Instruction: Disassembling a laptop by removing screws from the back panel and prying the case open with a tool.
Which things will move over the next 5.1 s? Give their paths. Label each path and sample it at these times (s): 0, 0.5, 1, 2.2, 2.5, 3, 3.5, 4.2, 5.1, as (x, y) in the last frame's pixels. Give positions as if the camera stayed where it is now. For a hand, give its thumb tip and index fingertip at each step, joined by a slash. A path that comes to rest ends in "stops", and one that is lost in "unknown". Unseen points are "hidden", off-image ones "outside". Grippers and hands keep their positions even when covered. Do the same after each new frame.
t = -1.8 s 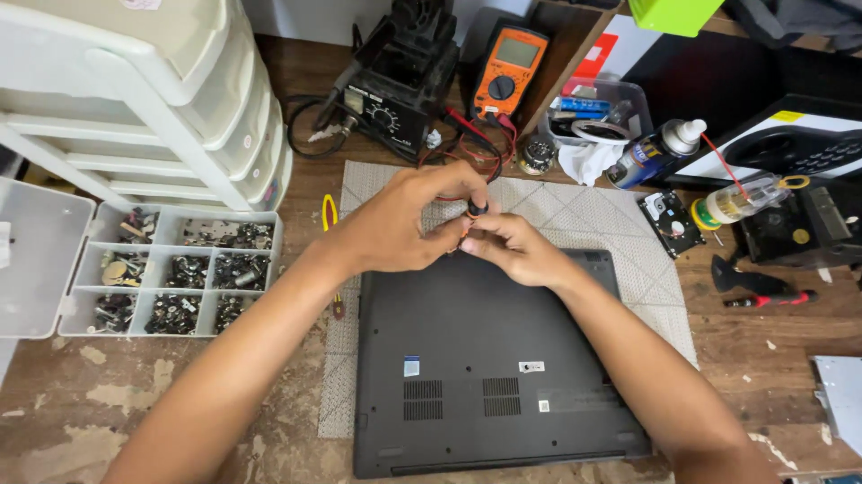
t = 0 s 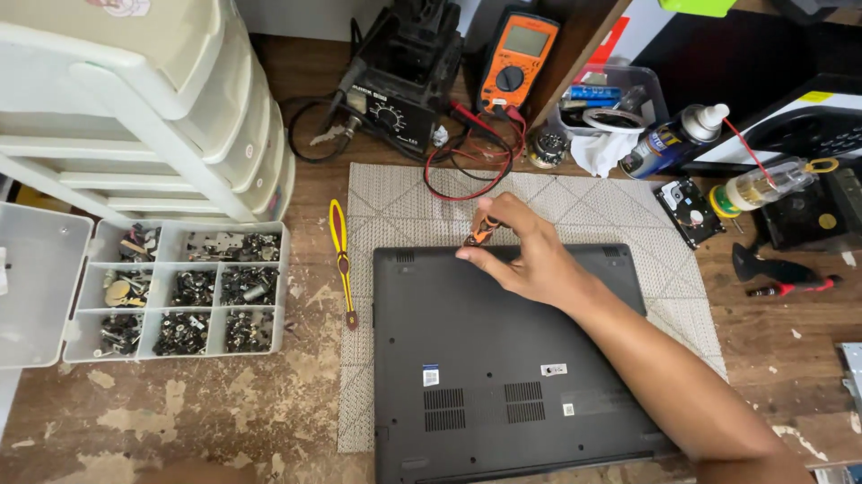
orange and black precision screwdriver: (482, 231) (474, 227) (471, 229) (483, 219) (481, 221) (478, 222) (473, 223) (475, 215) (477, 215)
right hand: (471, 247)/(484, 196) (469, 249)/(474, 200) (464, 250)/(469, 202) (475, 256)/(482, 179) (470, 246)/(461, 242) (475, 249)/(466, 245) (465, 257)/(464, 242) (474, 240)/(470, 234) (464, 249)/(462, 245)

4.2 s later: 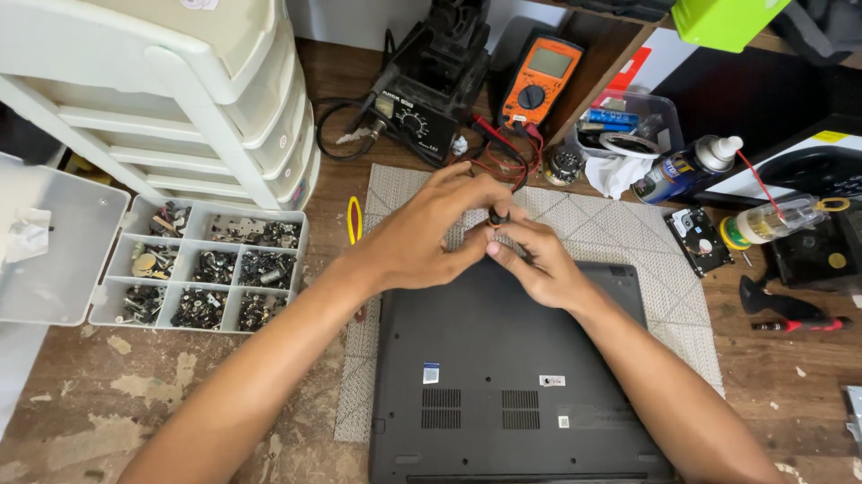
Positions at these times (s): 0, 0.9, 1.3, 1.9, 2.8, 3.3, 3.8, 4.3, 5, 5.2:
orange and black precision screwdriver: (494, 223) (497, 223) (519, 214) (523, 211) (431, 213) (422, 231) (421, 229) (410, 232) stops
left hand: (489, 239)/(514, 216) (506, 236)/(509, 214) (466, 226)/(478, 223) (481, 246)/(478, 247) (391, 249)/(403, 239) (362, 263)/(395, 233) (369, 279)/(392, 244) (368, 279)/(387, 255) (367, 263)/(395, 226) (360, 259)/(388, 224)
right hand: (491, 248)/(487, 242) (481, 255)/(479, 251) (504, 227)/(507, 210) (509, 220)/(517, 208) (416, 234)/(442, 173) (414, 246)/(435, 196) (412, 245)/(427, 198) (404, 249)/(406, 199) (406, 251)/(399, 194) (396, 256)/(394, 200)

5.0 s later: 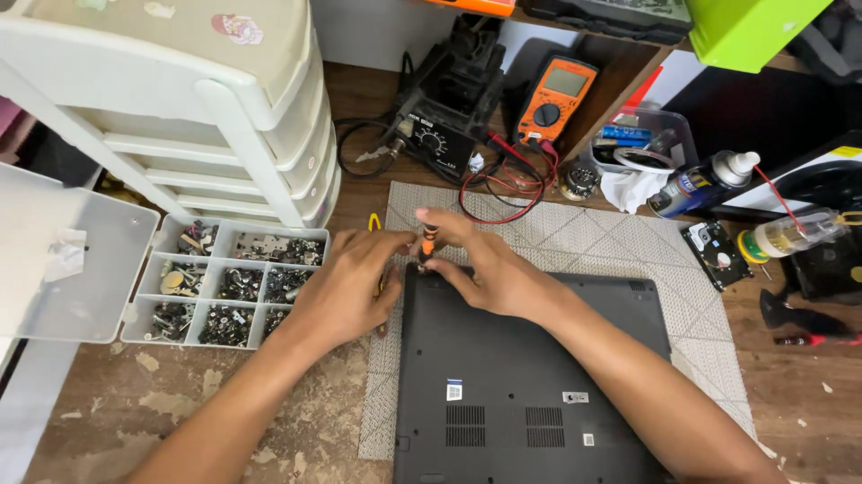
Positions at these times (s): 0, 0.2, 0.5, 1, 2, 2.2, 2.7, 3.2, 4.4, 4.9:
left hand: (390, 277)/(418, 240) (383, 273)/(410, 238) (388, 272)/(382, 246) (381, 265)/(381, 252) (402, 284)/(399, 273) (401, 283)/(399, 273) (418, 302)/(407, 273) (418, 301)/(407, 269) (416, 296)/(406, 270) (414, 293)/(404, 269)
right hand: (429, 265)/(424, 210) (420, 270)/(421, 215) (426, 267)/(430, 206) (427, 265)/(437, 212) (425, 272)/(428, 222) (429, 266)/(429, 225) (431, 260)/(430, 212) (434, 264)/(451, 216) (438, 264)/(457, 214) (438, 266)/(457, 220)

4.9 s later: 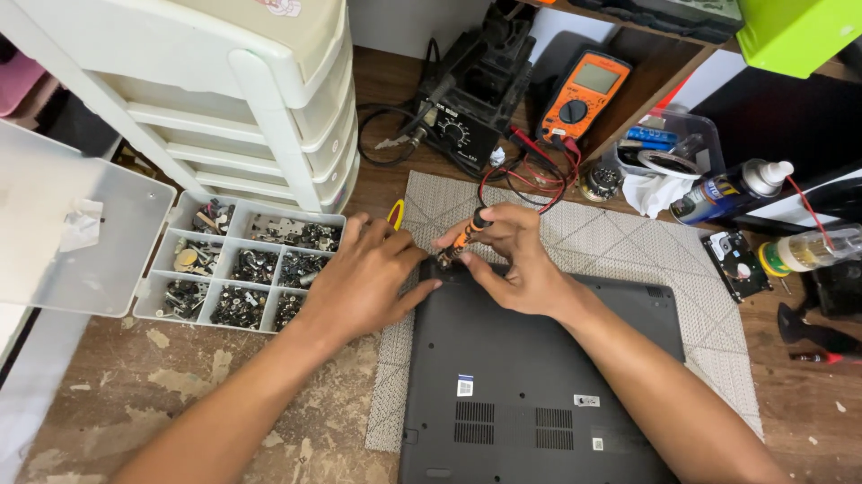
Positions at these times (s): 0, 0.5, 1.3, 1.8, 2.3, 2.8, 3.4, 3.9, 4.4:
orange and black precision screwdriver: (463, 235) (479, 221) (488, 214) (488, 214) (486, 229) (488, 233) (492, 241) (518, 244) (518, 244)
left hand: (429, 286)/(420, 262) (432, 285)/(428, 260) (441, 269)/(421, 261) (408, 333)/(404, 309) (416, 332)/(411, 311) (414, 327)/(412, 311) (417, 329)/(425, 294) (448, 311)/(431, 291) (480, 306)/(448, 268)
right hand: (458, 260)/(482, 215) (468, 245)/(516, 187) (474, 227)/(527, 176) (474, 221)/(500, 191) (481, 242)/(494, 224) (482, 249)/(494, 232) (536, 245)/(542, 228) (644, 334)/(675, 327) (681, 337)/(702, 338)

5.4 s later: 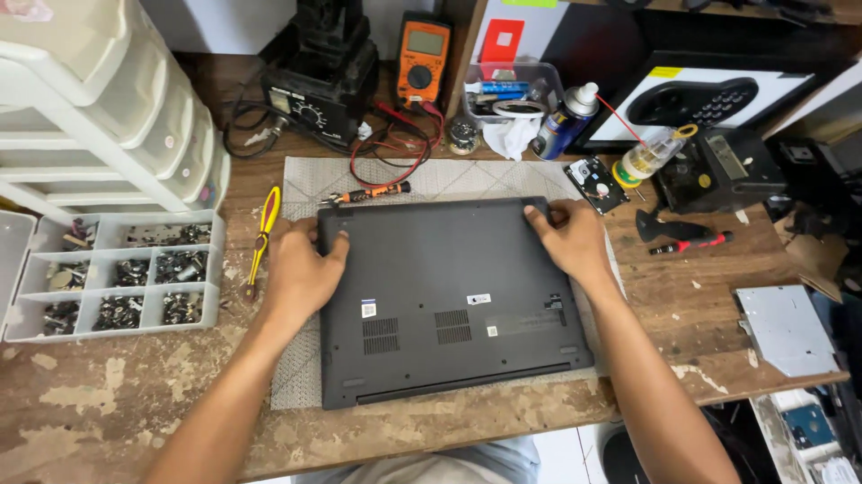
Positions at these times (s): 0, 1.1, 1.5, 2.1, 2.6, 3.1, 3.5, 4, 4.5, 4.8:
dark gray laptop: (447, 296) (450, 286) (452, 283) (465, 286) (472, 301) (478, 314) (476, 310) (473, 283) (478, 278) (465, 287)
left hand: (339, 239)/(317, 227) (308, 239)/(310, 204) (321, 238)/(309, 197) (338, 247)/(328, 212) (330, 252)/(327, 216) (338, 236)/(327, 220) (336, 238)/(327, 223) (347, 230)/(343, 214) (373, 227)/(366, 213) (427, 294)/(443, 262)
right hand: (527, 214)/(548, 215) (548, 180)/(554, 197) (561, 175)/(573, 186) (625, 192)/(639, 193) (675, 257)/(688, 235) (716, 330)/(726, 286) (709, 300)/(716, 272) (692, 241)/(696, 231) (688, 233)/(694, 227) (685, 220)/(685, 214)

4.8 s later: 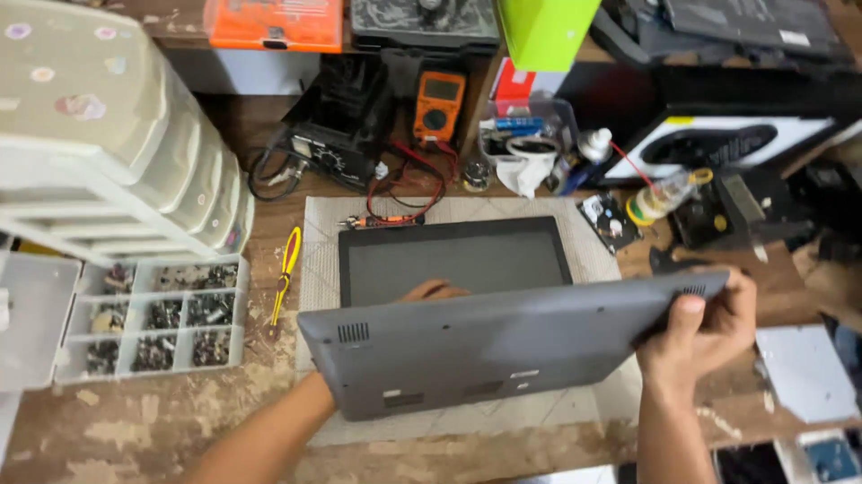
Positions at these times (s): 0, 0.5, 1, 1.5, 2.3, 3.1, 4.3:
dark gray laptop: (478, 333) (472, 333) (480, 359) (485, 346) (500, 358) (466, 341) (448, 384)
black plastic pry tool: (669, 261) (669, 261) (669, 261) (669, 261) (665, 267) (706, 246) (406, 217)
left hand: (441, 335)/(456, 303) (466, 344)/(483, 330) (494, 348)/(508, 343) (474, 343)/(477, 341) (269, 361)/(296, 357) (240, 345)/(280, 331) (353, 386)/(338, 375)
right hand: (694, 299)/(696, 282) (701, 299)/(703, 278) (708, 363)/(724, 319) (795, 343)/(717, 294) (680, 289)/(656, 262) (725, 245)/(736, 238) (380, 324)/(372, 310)

